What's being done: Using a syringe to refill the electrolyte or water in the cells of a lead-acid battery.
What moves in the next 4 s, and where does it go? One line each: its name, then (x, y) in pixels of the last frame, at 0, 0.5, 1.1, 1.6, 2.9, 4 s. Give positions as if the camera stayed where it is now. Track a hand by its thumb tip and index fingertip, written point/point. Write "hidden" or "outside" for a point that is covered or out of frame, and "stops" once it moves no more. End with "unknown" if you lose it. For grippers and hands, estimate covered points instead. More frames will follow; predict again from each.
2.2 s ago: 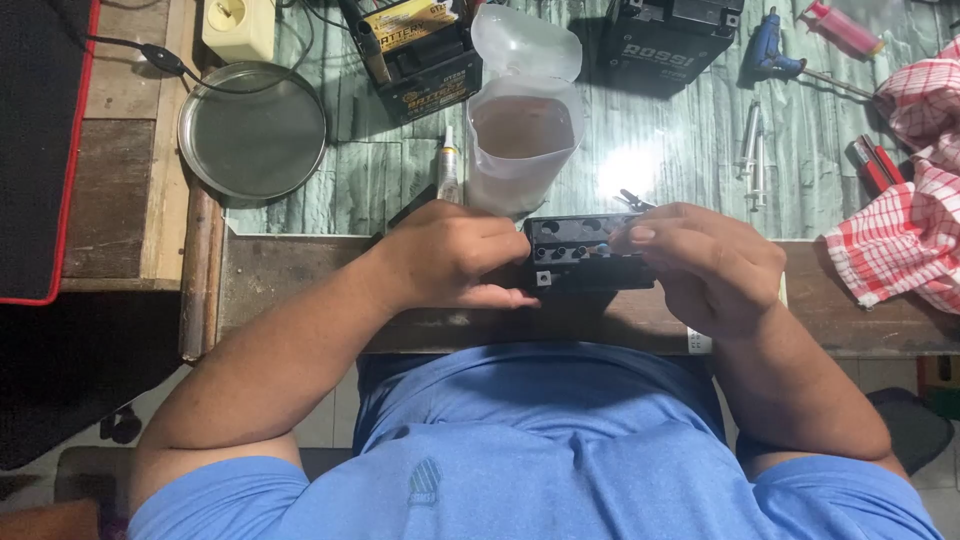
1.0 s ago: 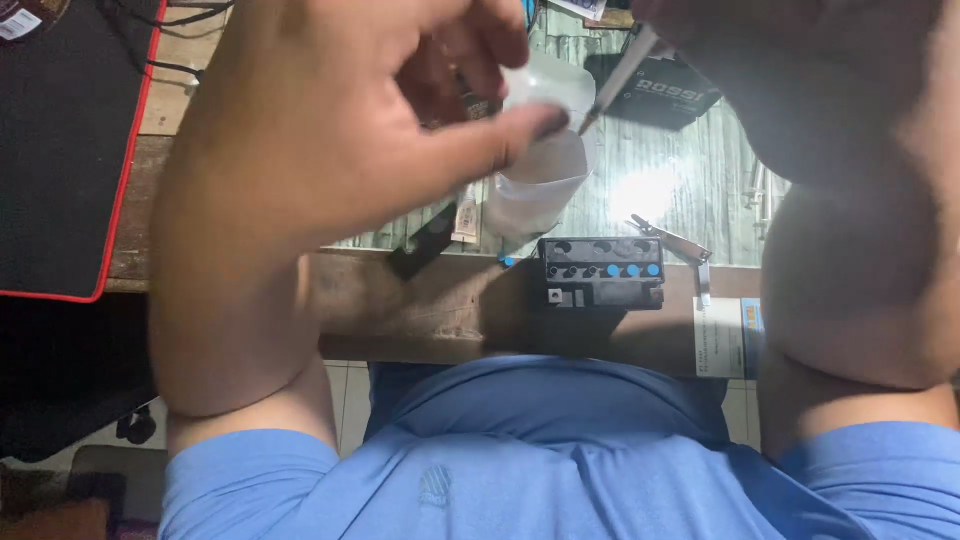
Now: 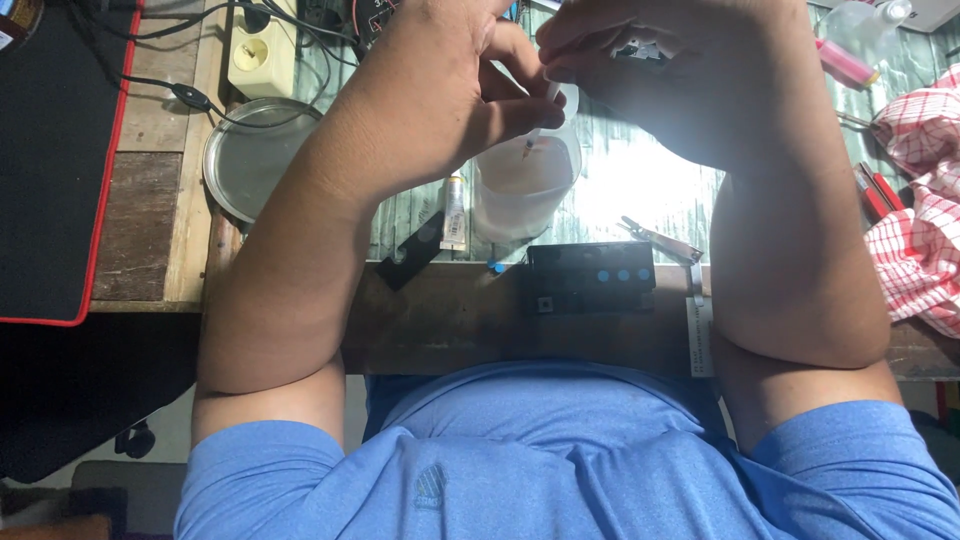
thin clear plastic syringe: (547, 96) (551, 92) (556, 95) (553, 93) (556, 90) (580, 116)
left hand: (552, 117)/(543, 49) (531, 112)/(535, 81) (537, 120)/(543, 85) (566, 118)/(547, 62) (571, 126)/(542, 57) (567, 145)/outside
right hand: (560, 64)/(556, 47) (575, 7)/(628, 17) (579, 25)/(592, 4) (565, 44)/(568, 7) (569, 10)/(572, 28) (624, 69)/(573, 68)

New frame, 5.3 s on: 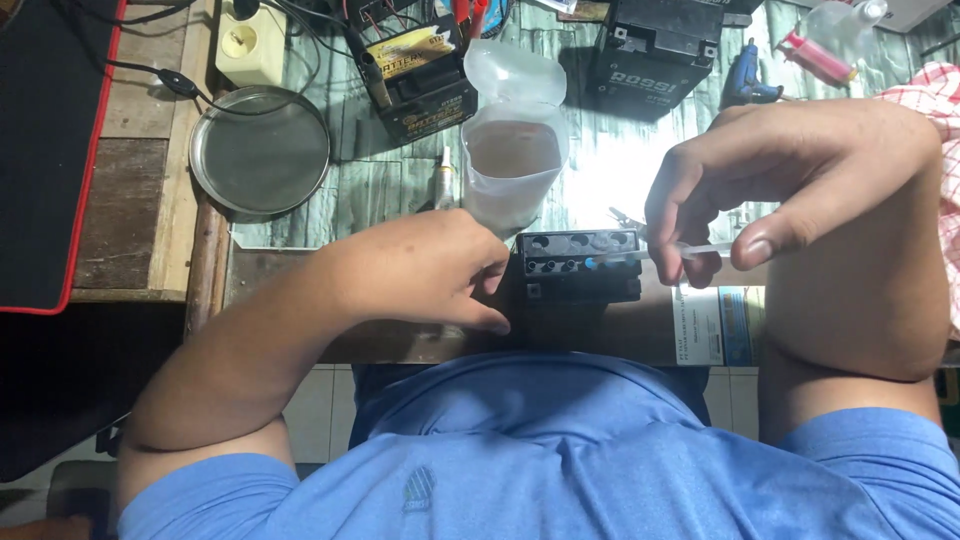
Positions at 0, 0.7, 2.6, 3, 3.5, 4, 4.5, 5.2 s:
thin clear plastic syringe: (657, 253) (623, 254) (743, 110) (608, 72) (551, 100) (549, 87) (542, 80) (536, 78)
left hand: (501, 330)/(473, 298) (529, 339)/(480, 298) (473, 390)/(452, 352) (540, 96)/(498, 59) (584, 113)/outside (580, 109)/(587, 6) (546, 98)/outside (556, 95)/(534, 51)
right hand: (740, 261)/(669, 263) (688, 258)/(625, 251) (816, 98)/(813, 72) (666, 44)/(673, 30) (561, 52)/(559, 48) (550, 46)/(563, 56) (561, 0)/(583, 12) (539, 66)/(560, 16)

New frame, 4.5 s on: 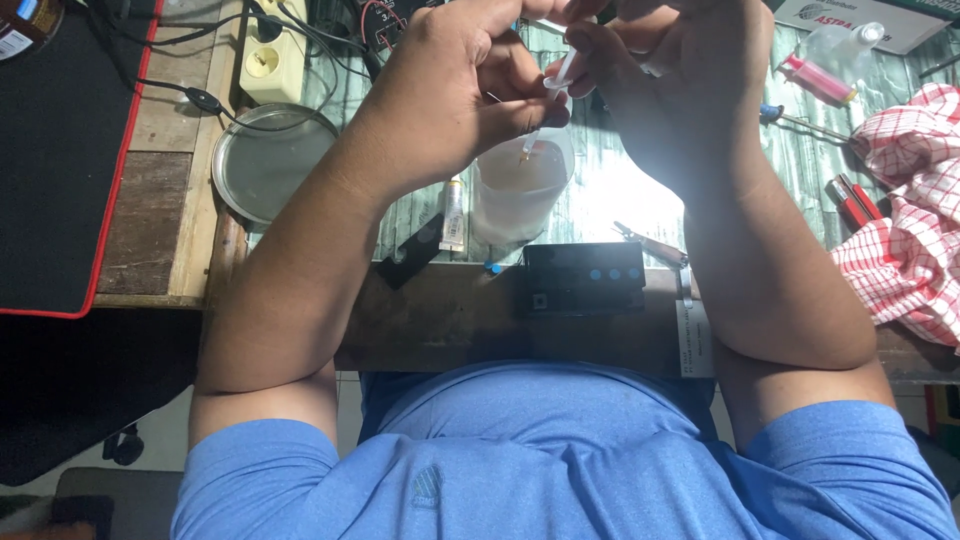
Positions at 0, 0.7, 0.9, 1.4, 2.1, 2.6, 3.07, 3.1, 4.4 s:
thin clear plastic syringe: (549, 98) (543, 96) (548, 94) (550, 97) (561, 100) (592, 121) (720, 256) (701, 260) (640, 258)
left hand: (552, 114)/(575, 21) (562, 112)/(541, 71) (571, 112)/(543, 76) (572, 120)/(550, 71) (543, 140)/(576, 41) (547, 168)/(549, 29) (494, 348)/(461, 318) (496, 345)/(464, 317) (512, 336)/(481, 310)
right hand: (567, 24)/(588, 35) (546, 84)/(566, 38) (538, 92)/(568, 19) (541, 92)/(574, 9) (610, 52)/(588, 57) (716, 53)/(620, 37) (867, 289)/(752, 251) (849, 291)/(737, 261) (730, 272)/(629, 247)

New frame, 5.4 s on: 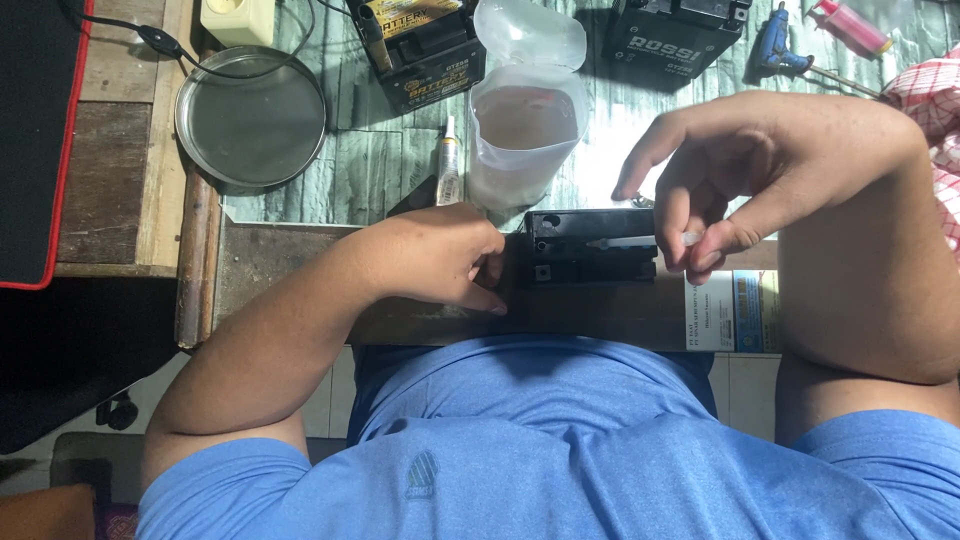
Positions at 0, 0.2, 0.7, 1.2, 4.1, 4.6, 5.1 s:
thin clear plastic syringe: (645, 241) (646, 242) (778, 113) (581, 34) (559, 52) (555, 40) (550, 42)
left hand: (499, 316)/(487, 288) (499, 316)/(484, 289) (453, 353)/(415, 325) (630, 86)/outside (564, 61)/(553, 51) (561, 30)/(547, 13) (555, 14)/outside
right hand: (714, 256)/(633, 206) (732, 275)/(669, 244) (838, 110)/(848, 63) outside unknown

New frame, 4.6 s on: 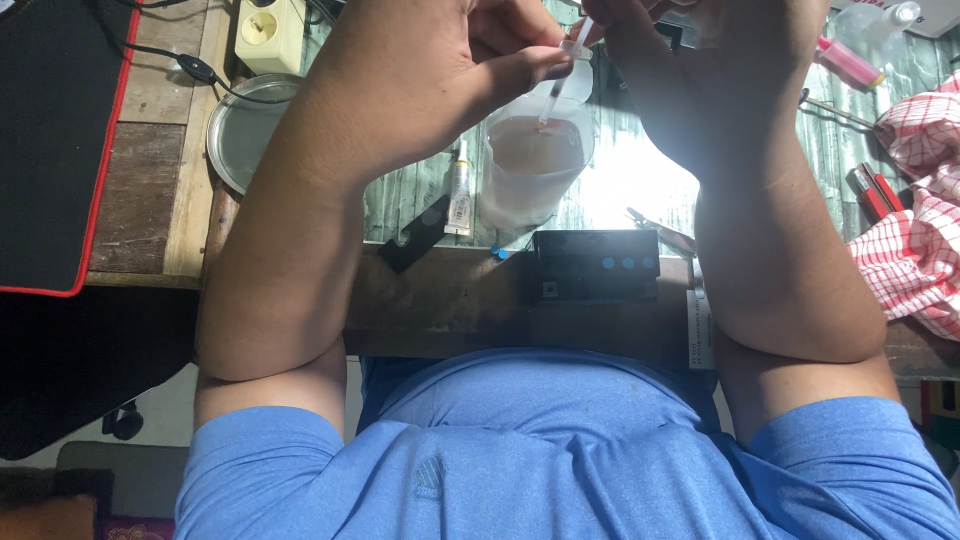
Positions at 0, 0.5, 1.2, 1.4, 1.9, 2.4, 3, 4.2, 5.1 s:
thin clear plastic syringe: (564, 72) (560, 73) (551, 75) (553, 78) (561, 67) (571, 60) (566, 68) (695, 227) (660, 238)
left hand: (570, 63)/(557, 48) (565, 49)/(555, 35) (558, 46)/(553, 31) (563, 42)/(549, 38) (564, 29)/(550, 41) (549, 16)/(513, 43) outside/(432, 47) (529, 313)/(480, 286) (527, 316)/(493, 294)

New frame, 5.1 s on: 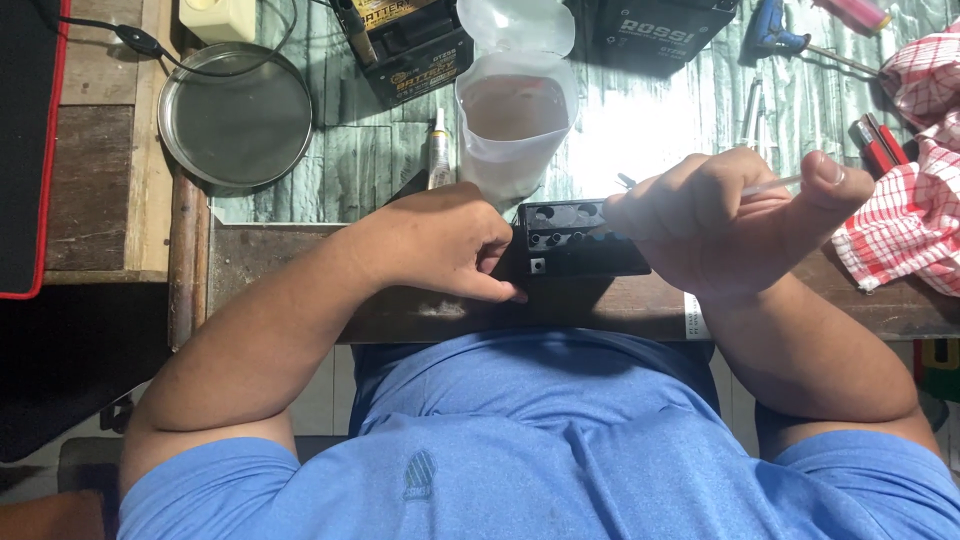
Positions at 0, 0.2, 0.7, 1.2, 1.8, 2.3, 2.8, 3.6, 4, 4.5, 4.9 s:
thin clear plastic syringe: (645, 214) (641, 223) (641, 229) (634, 225) (652, 204) (794, 31) (587, 2) (533, 25) (532, 21) (542, 29) (545, 37)
left hand: (511, 300)/(475, 280) (510, 298)/(480, 278) (522, 302)/(482, 274) (524, 302)/(483, 277) (513, 299)/(481, 277) (444, 332)/(406, 308) (537, 33)/outside (562, 18)/outside (557, 20)/outside (562, 28)/outside (554, 37)/outside
right hand: (821, 163)/(733, 234) (812, 180)/(726, 241) (758, 202)/(698, 217) (695, 196)/(700, 179) (752, 186)/(704, 172) outside outside outside outside outside outside

